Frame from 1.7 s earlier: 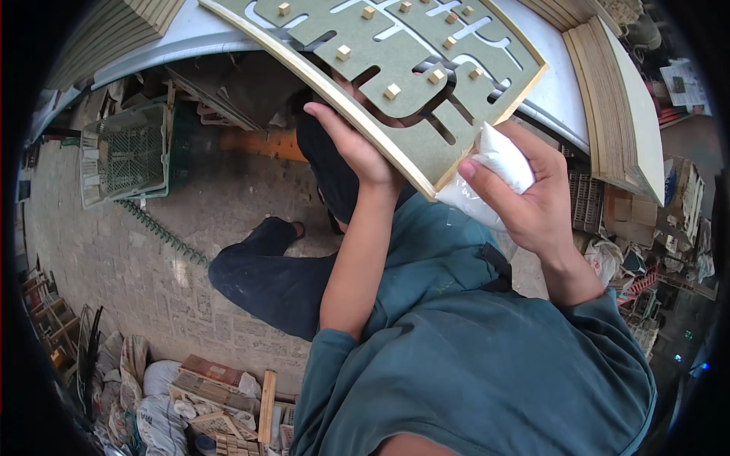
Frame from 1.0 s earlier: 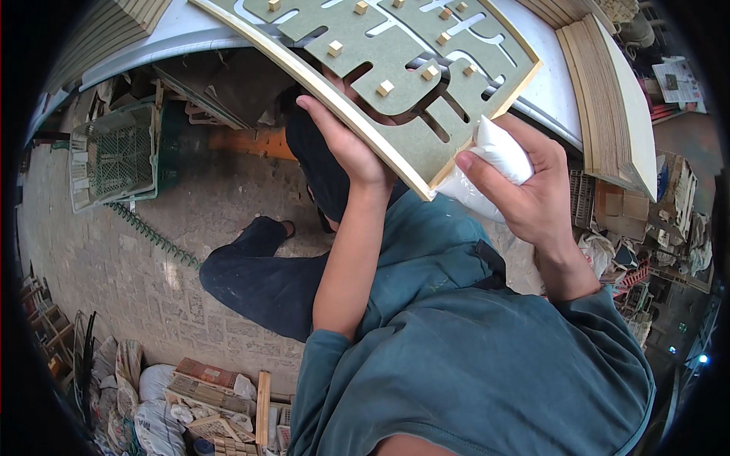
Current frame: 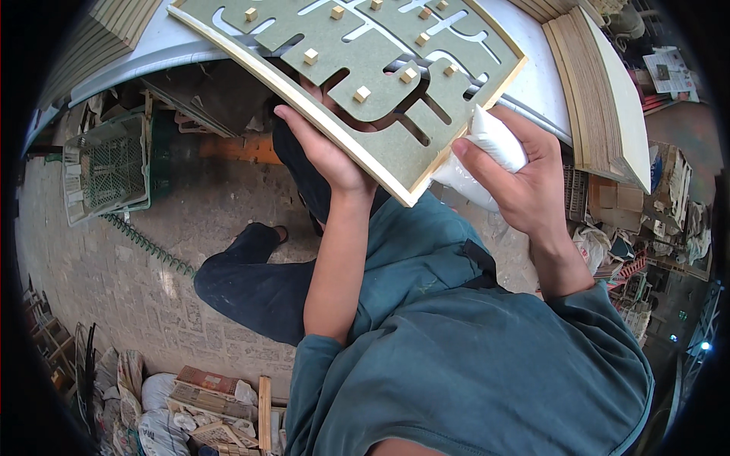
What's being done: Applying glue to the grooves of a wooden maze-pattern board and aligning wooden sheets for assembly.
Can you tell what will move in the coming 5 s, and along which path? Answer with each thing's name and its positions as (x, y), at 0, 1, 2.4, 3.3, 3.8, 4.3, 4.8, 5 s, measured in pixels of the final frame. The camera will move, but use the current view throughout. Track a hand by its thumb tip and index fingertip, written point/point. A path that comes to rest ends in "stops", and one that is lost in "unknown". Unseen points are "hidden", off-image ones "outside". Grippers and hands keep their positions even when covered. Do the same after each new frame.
plastic piping bag of white glue: (487, 155) (501, 139) (516, 121) (522, 110) (526, 105) (529, 99) (533, 95) (534, 93)
right hand: (462, 147)/(467, 143) (478, 130)/(476, 119) (497, 110)/(496, 102) (507, 99)/(505, 88) (513, 93)/(511, 86) (517, 86)/(516, 82) (523, 84)/(520, 77) (525, 83)/(521, 76)

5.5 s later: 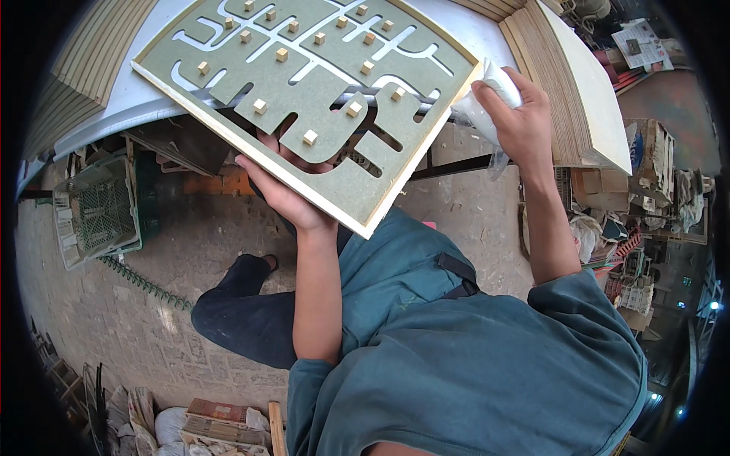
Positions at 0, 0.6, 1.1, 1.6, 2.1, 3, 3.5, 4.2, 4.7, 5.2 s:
plastic piping bag of white glue: (490, 96) (495, 90) (498, 85) (500, 79) (503, 76) (506, 68) (509, 65) (519, 59) (568, 107) (505, 37)
left hand: (234, 161)/(272, 111) (233, 163)/(269, 112) (233, 162)/(269, 113) (233, 163)/(269, 114) (233, 163)/(269, 116) (232, 164)/(270, 114) (232, 164)/(270, 115) (230, 162)/(268, 115) (231, 171)/(271, 121) (272, 148)/(281, 141)
right hand: (480, 87)/(480, 83) (485, 81)/(484, 77) (489, 76)/(488, 70) (490, 70)/(490, 65) (494, 66)/(494, 61) (499, 58)/(501, 53) (502, 54)/(507, 48) (513, 47)/(517, 47) (585, 75)/(558, 71) outside

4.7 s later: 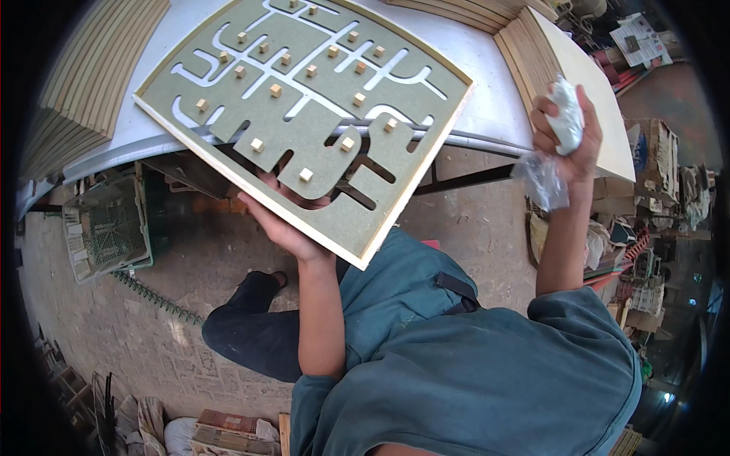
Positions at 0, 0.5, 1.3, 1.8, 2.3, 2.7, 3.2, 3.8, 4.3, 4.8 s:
wooden maze-pattern board: (310, 120) (316, 104) stops
plastic piping bag of white glue: (563, 123) (492, 61) (206, 54) (213, 52) (213, 53) (205, 44) (216, 55) (218, 29) (259, 5) (262, 20)
left hand: (235, 202)/(271, 152) (275, 174)/(284, 166) (278, 171)/(283, 163) (280, 170)/(284, 162) unknown
right hand: (580, 88)/(552, 86) (505, 14)/(464, 0) (182, 73)/(195, 41) (192, 71)/(203, 42) (193, 71)/(204, 51) (185, 61)/(192, 36) (199, 70)/(208, 49) (197, 45)/(208, 29) (231, 19)/(250, 5) (238, 32)/(252, 10)

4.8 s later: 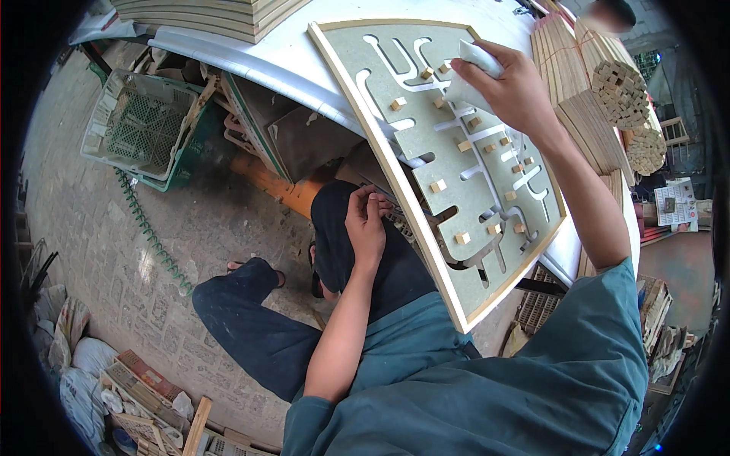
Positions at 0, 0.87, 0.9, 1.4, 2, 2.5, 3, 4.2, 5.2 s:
plastic piping bag of white glue: (474, 71) (467, 38) (465, 39) (458, 42) (477, 42) (475, 44) (497, 62) (516, 82) (533, 69)
right hand: (456, 65)/(465, 52) (450, 33)/(463, 23) (446, 33)/(460, 24) (438, 36)/(451, 25) (459, 32)/(469, 27) (461, 35)/(472, 26) (479, 54)/(489, 47) (500, 75)/(504, 68) (523, 61)/(525, 57)

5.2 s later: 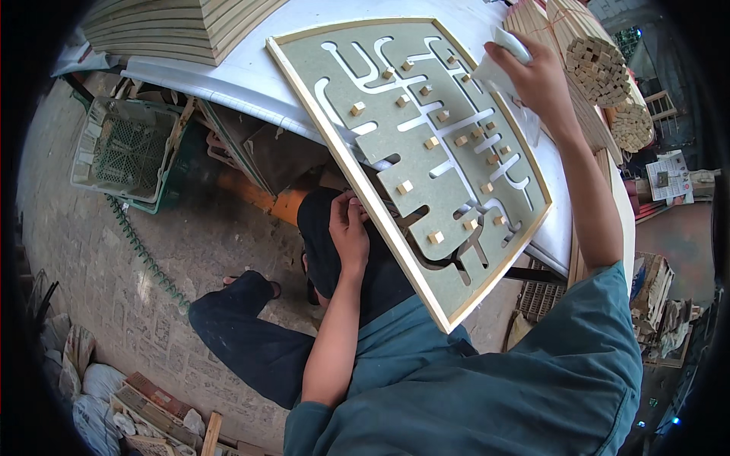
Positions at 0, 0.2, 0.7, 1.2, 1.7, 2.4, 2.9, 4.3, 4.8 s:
plastic piping bag of white glue: (502, 56) (496, 40) (480, 41) (487, 36) (503, 56) (499, 57) (516, 73) (544, 95) (512, 106)
right hand: (489, 48)/(493, 44) (481, 32)/(490, 28) (467, 34)/(479, 29) (476, 28)/(486, 25) (489, 48)/(496, 48) (488, 49)/(495, 49) (505, 67)/(511, 60) (530, 87)/(531, 85) (497, 99)/(502, 92)

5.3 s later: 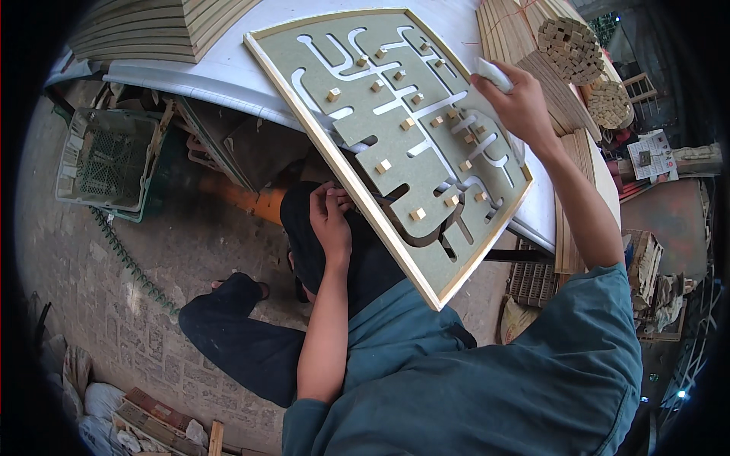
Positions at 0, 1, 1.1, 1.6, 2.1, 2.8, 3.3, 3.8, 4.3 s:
plastic piping bag of white glue: (487, 87) (467, 90) (465, 92) (463, 79) (439, 89) (446, 104) (419, 125) (485, 134) (456, 183)
right hand: (472, 79)/(478, 69) (452, 87)/(457, 75) (452, 87)/(457, 77) (446, 72)/(450, 62) (421, 83)/(429, 73) (423, 100)/(429, 89) (396, 125)/(407, 117) (456, 132)/(459, 121) (438, 179)/(446, 171)

